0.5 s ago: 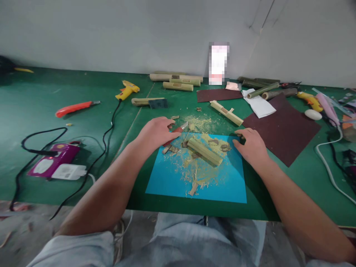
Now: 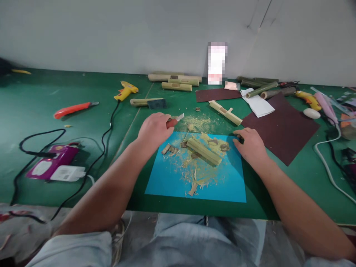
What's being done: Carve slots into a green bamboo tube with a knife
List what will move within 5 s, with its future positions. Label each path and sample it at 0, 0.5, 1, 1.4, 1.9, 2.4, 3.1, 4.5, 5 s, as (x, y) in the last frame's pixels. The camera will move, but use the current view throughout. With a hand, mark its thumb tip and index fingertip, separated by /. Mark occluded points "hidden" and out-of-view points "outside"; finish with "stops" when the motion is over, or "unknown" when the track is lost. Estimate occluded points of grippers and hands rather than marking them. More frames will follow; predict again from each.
carving knife with red-brown handle: (172, 122) (176, 124) (180, 127) (180, 128) (171, 124) (169, 121) stops
left hand: (170, 126)/(170, 125) (174, 124)/(175, 125) (178, 128)/(179, 129) (178, 130)/(186, 125) (171, 127)/(175, 120) (168, 125)/(172, 117) stops
right hand: (235, 139)/(233, 134) (235, 139)/(232, 134) (235, 139)/(232, 134) (235, 139)/(232, 134) (227, 139)/(228, 133) (202, 123)/(195, 123) (203, 138)/(202, 136) (222, 137)/(221, 138) (221, 135)/(220, 136)

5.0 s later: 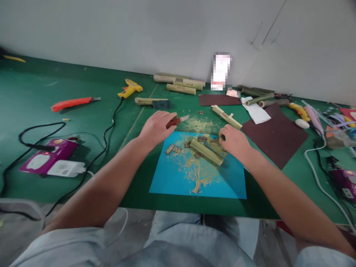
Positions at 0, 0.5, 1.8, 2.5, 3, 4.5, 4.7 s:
carving knife with red-brown handle: (175, 122) (174, 120) (181, 125) (179, 127) stops
left hand: (174, 125)/(177, 116) (174, 124)/(177, 114) (180, 128)/(184, 118) (200, 144)/(202, 140) (200, 146)/(205, 142) (201, 149)/(205, 145) (201, 150)/(206, 145)
right hand: (222, 138)/(221, 139) (226, 135)/(223, 137) (214, 162)/(218, 161) (213, 160)/(219, 161) stops

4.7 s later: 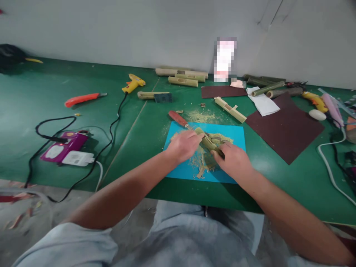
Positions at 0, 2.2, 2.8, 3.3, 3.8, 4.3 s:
small folded sandpaper scrap: (202, 135) (199, 129) (213, 145) (198, 128) (211, 144) (205, 135)

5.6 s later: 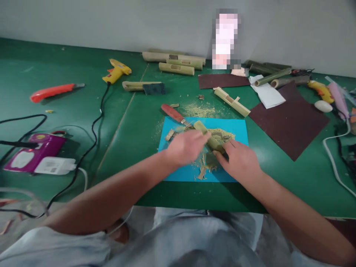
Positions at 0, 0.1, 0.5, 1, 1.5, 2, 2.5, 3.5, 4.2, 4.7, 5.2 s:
small folded sandpaper scrap: (212, 139) (213, 140) (203, 128) (202, 126) (201, 125) (218, 152) (200, 122) (201, 126) (202, 124) (215, 148) (208, 132)

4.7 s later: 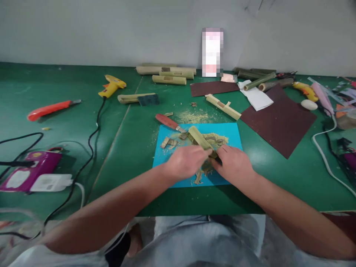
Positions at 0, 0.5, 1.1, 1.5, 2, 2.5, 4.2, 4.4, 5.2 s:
small folded sandpaper scrap: (210, 151) (201, 137) (210, 153) (202, 138) (197, 136) (201, 137) (192, 127) (209, 151) (193, 129)
left hand: (203, 151)/(208, 148) (200, 143)/(204, 140) (203, 150)/(208, 147) (198, 143)/(203, 139) (198, 142)/(202, 137) (199, 143)/(203, 139) (194, 138)/(198, 134) (202, 151)/(208, 147) (195, 140)/(199, 135)

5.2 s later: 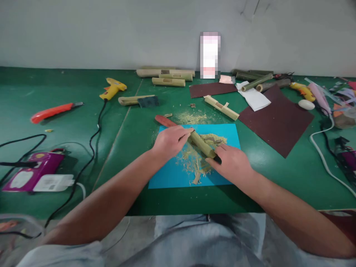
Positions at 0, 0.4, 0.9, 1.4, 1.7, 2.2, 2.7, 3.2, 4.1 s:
small folded sandpaper scrap: (192, 131) (199, 143) (211, 156) (192, 131) (207, 151) (193, 135) (208, 153) (190, 132) (193, 136)
left hand: (194, 141)/(198, 136) (198, 146)/(201, 143) (201, 153)/(207, 151) (196, 144)/(199, 139) (199, 149)/(203, 146) (196, 147)/(200, 142) (198, 151)/(204, 147) (195, 145)/(199, 140) (191, 141)/(195, 136)

